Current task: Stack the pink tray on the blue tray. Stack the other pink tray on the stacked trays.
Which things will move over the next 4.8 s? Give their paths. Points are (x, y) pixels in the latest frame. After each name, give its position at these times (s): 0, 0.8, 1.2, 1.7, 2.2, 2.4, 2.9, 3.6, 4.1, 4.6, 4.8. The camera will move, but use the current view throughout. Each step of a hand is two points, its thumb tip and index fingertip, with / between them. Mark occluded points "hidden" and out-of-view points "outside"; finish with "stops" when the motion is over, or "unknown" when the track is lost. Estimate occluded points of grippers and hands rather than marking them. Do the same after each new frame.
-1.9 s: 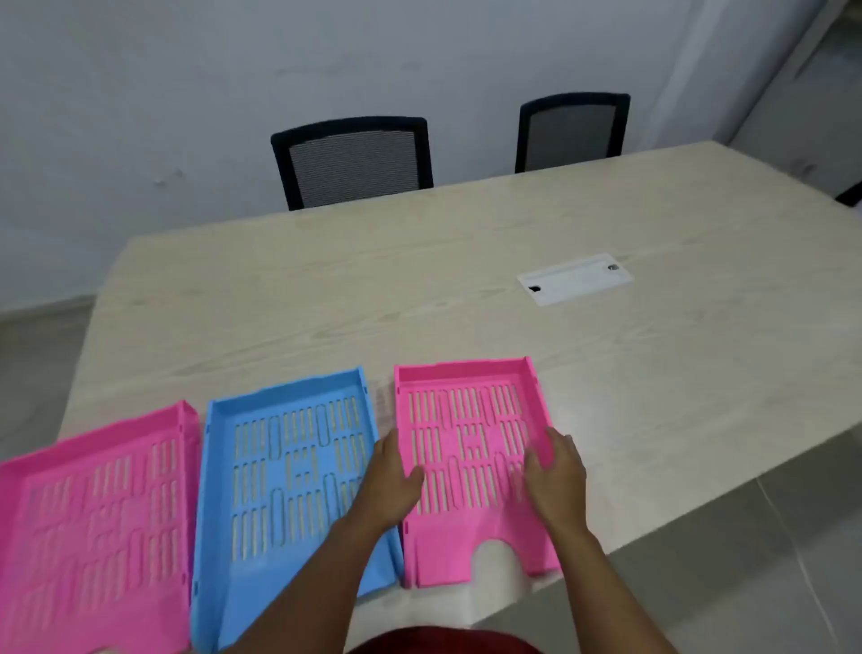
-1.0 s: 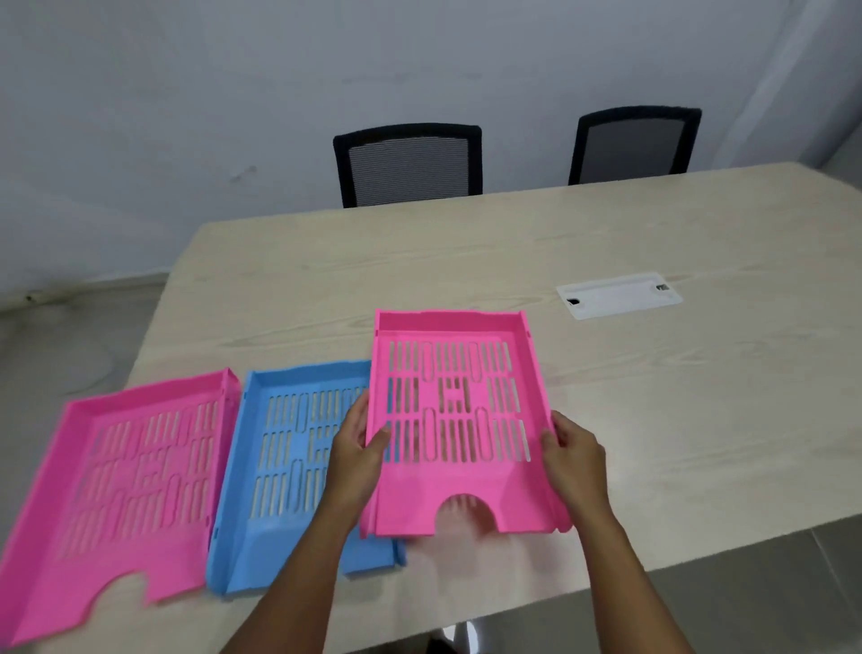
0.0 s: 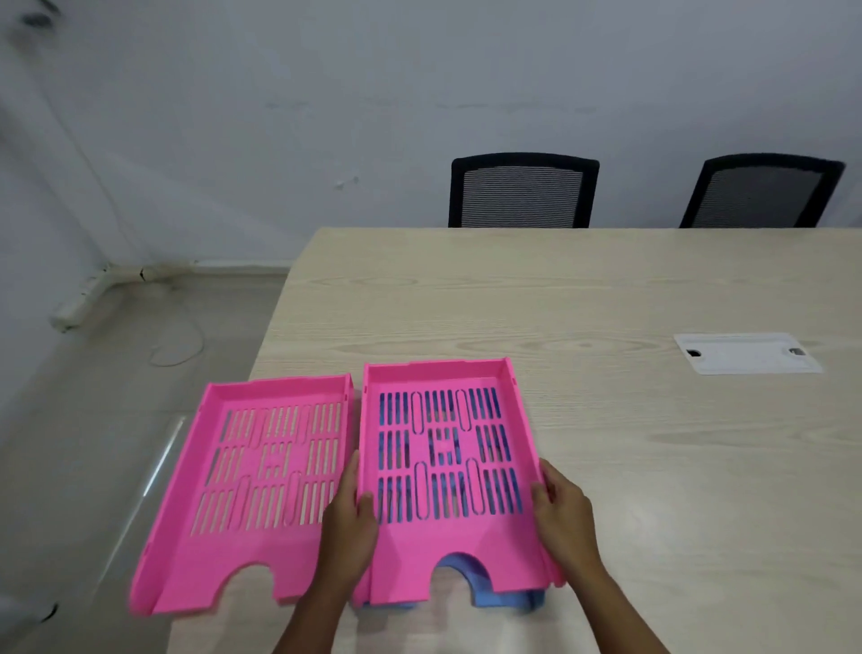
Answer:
pink plastic tray: (450, 469) (456, 467) (467, 470) (461, 464) (460, 458) stops
pink plastic tray: (263, 483) (263, 483) (263, 483) (263, 483) (263, 483) (263, 483) (268, 481) (261, 431) (417, 430) (467, 443) (461, 442)
left hand: (365, 494)/(357, 448) (378, 487)/(368, 439) (385, 487)/(376, 440) (381, 476)/(372, 435) (377, 469)/(367, 436) (333, 467)/(332, 440) (174, 502)/(179, 474) (133, 482)/(134, 474) (320, 447)/(321, 420) (390, 458)/(393, 427) (389, 453)/(385, 430)
right hand: (541, 486)/(519, 471) (553, 495)/(534, 472) (564, 498)/(544, 485) (549, 477)/(534, 459) (506, 460)/(514, 422) (447, 450)/(447, 423) (303, 474)/(322, 433) (322, 417)/(341, 381) (498, 436)/(488, 402) (551, 437)/(535, 409) (542, 436)/(530, 410)

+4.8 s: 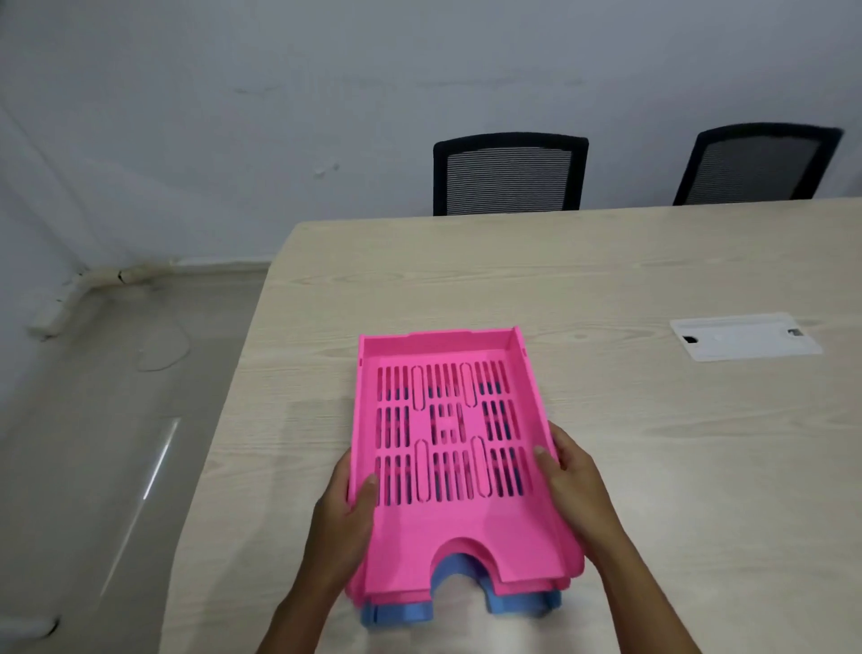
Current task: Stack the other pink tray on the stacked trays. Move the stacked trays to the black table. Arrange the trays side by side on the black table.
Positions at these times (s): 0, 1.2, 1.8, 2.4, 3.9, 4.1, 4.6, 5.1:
pink plastic tray: (454, 465) (457, 472) (335, 527) outside outside outside outside outside
blue plastic tray: (454, 488) (457, 492) (347, 542) outside outside outside outside outside
pink plastic tray: (453, 452) (455, 456) (326, 511) outside outside outside outside outside
left hand: (375, 475)/(370, 448) (390, 478)/(402, 473) (255, 601)/(261, 567) outside unknown
right hand: (536, 447)/(523, 419) (538, 448)/(522, 438) (408, 466)/(385, 463) outside outside outside outside outside

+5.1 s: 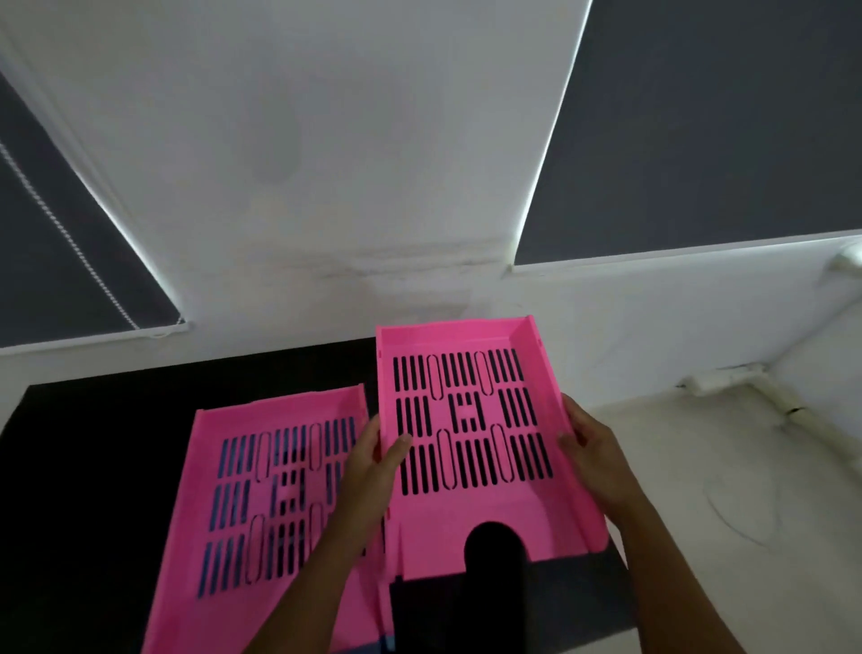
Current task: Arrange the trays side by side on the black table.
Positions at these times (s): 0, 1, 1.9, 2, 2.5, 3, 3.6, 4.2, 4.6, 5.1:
pink plastic tray: (280, 519) (280, 519) (291, 520) (292, 517) (190, 510) (67, 580) (83, 585) (102, 579) (102, 579) (125, 569)
blue plastic tray: (285, 533) (285, 533) (285, 533) (285, 533) (285, 533) (285, 533) (285, 533) (285, 533) (301, 537) (305, 529)
pink plastic tray: (471, 438) (484, 464) (480, 467) (480, 467) (480, 467) (480, 467) (480, 467) (480, 467) (480, 467) (474, 490)
left hand: (410, 428)/(392, 407) (437, 445)/(413, 433) (197, 514)/(194, 478) (192, 521)/(198, 486) (56, 519)/(76, 483) outside outside (197, 560)/(151, 519) (207, 558)/(187, 521) (210, 552)/(193, 521)
right hand: (557, 424)/(541, 398) (554, 444)/(541, 440) (361, 496)/(361, 470) (365, 498)/(362, 473) (260, 486)/(239, 474) (101, 543)/(107, 517) (129, 540)/(114, 535) (343, 515)/(403, 468) (369, 530)/(377, 502) (379, 524)/(382, 530)

